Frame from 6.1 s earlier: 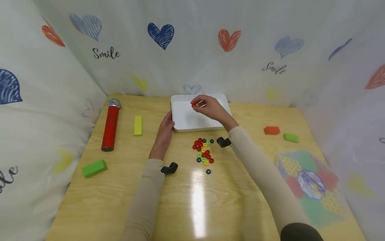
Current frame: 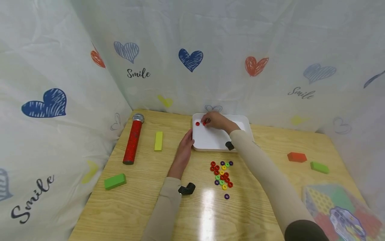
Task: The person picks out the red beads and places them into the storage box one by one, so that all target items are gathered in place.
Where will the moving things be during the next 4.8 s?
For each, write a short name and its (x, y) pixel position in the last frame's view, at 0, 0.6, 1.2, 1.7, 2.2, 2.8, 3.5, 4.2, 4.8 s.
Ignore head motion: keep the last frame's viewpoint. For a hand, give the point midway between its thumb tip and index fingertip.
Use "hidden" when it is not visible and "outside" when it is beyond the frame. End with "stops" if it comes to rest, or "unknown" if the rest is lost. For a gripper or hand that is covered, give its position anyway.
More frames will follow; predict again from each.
red bead: (213, 163) (213, 163) (213, 163) (213, 164) (214, 165) (216, 157) (219, 135) (216, 123) (212, 122)
right hand: (202, 124) (213, 128) (212, 160) (212, 165) (211, 167) (214, 159) (216, 137) (214, 124) (210, 124)

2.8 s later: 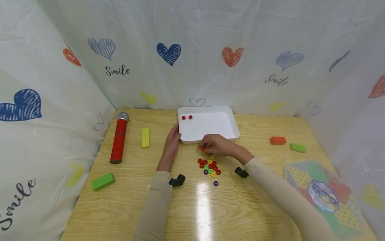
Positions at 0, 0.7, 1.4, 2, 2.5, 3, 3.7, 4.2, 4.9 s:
red bead: (202, 149) (203, 127) (201, 115) (197, 116) stops
right hand: (200, 150) (201, 129) (198, 117) (195, 117) (195, 119) (197, 117) (203, 141) (196, 159) (196, 164)

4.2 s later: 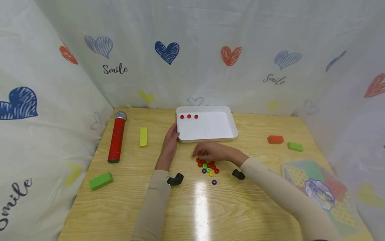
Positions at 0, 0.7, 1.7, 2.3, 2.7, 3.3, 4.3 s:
red bead: (198, 160) (198, 160) (205, 129) (206, 116) (206, 114) (202, 117) (204, 118)
right hand: (194, 159) (194, 163) (203, 130) (205, 117) (204, 115) (201, 118) (206, 122)

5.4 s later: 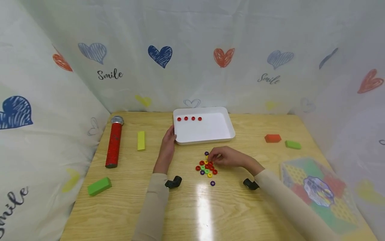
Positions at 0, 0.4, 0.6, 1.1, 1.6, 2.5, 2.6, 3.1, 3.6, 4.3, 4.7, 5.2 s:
red bead: (211, 164) (211, 164) (211, 164) (214, 157) (214, 139) (204, 114) (204, 113) (204, 114) (205, 118) stops
right hand: (210, 163) (210, 168) (210, 168) (212, 160) (212, 141) (201, 116) (201, 115) (201, 116) (202, 120) (204, 122) (208, 137) (199, 159)

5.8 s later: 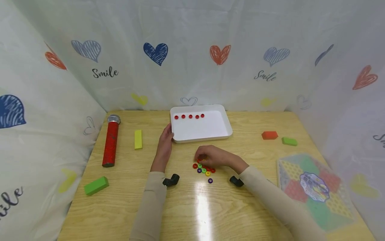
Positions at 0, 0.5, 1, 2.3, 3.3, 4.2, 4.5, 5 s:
red bead: (199, 161) (199, 161) (203, 151) (200, 118) (183, 120) (180, 123) stops
right hand: (195, 164) (197, 164) (201, 153) (198, 120) (182, 122) (178, 121) (184, 121) (190, 141)

